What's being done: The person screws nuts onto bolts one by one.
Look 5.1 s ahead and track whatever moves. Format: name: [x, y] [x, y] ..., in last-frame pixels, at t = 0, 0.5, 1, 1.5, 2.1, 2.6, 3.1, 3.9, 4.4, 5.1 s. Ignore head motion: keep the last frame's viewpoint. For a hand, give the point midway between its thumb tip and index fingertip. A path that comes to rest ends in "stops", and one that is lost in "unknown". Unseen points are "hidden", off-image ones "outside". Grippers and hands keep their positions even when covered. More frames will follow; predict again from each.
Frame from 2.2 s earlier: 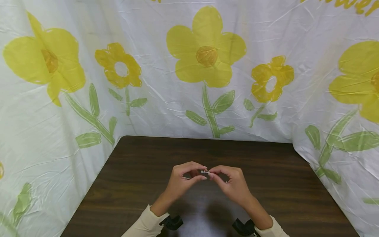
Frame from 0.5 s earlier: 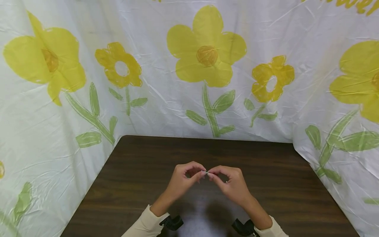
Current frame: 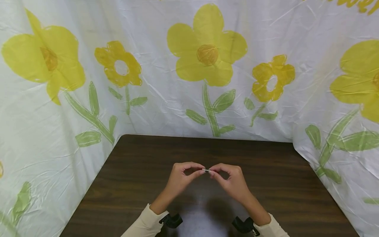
silver bolt with nut: [206, 170] [205, 175] [205, 183] [205, 189] [206, 194] stops
left hand: [202, 171] [202, 175] [202, 183] [203, 190] [202, 193] [203, 193] [211, 183] [220, 183] [223, 182] [227, 182]
right hand: [207, 173] [206, 177] [206, 185] [206, 192] [205, 195] [206, 194] [217, 188] [233, 184] [239, 182] [238, 183]

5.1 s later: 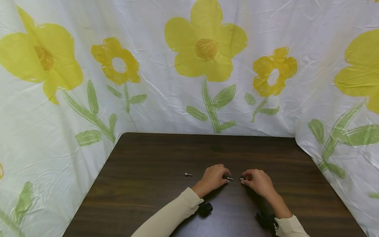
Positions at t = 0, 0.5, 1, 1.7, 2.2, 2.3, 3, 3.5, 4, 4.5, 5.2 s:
silver bolt: [230, 178] [230, 179] [228, 176] [223, 171] [219, 166] [218, 164] [212, 159] [211, 157] [214, 160] [213, 159] [212, 156]
silver hex nut: [242, 178] [242, 178] [242, 178] [242, 179] [241, 179] [239, 179] [232, 166] [224, 164] [217, 162] [216, 158] [216, 156]
left hand: [228, 179] [227, 180] [226, 176] [221, 170] [216, 166] [215, 165] [209, 160] [208, 157] [211, 160] [208, 159] [208, 156]
right hand: [239, 180] [240, 181] [239, 180] [239, 181] [237, 181] [236, 180] [229, 168] [221, 166] [214, 163] [213, 159] [213, 157]

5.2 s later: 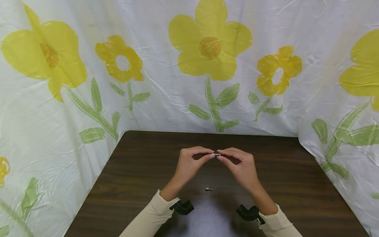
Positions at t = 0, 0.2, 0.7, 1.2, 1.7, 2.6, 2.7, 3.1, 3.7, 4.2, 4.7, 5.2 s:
right hand: [217, 156] [217, 156] [219, 158] [221, 156] [217, 160] [216, 158] [217, 158] [218, 160] [219, 159] [216, 157] [216, 162] [221, 163]

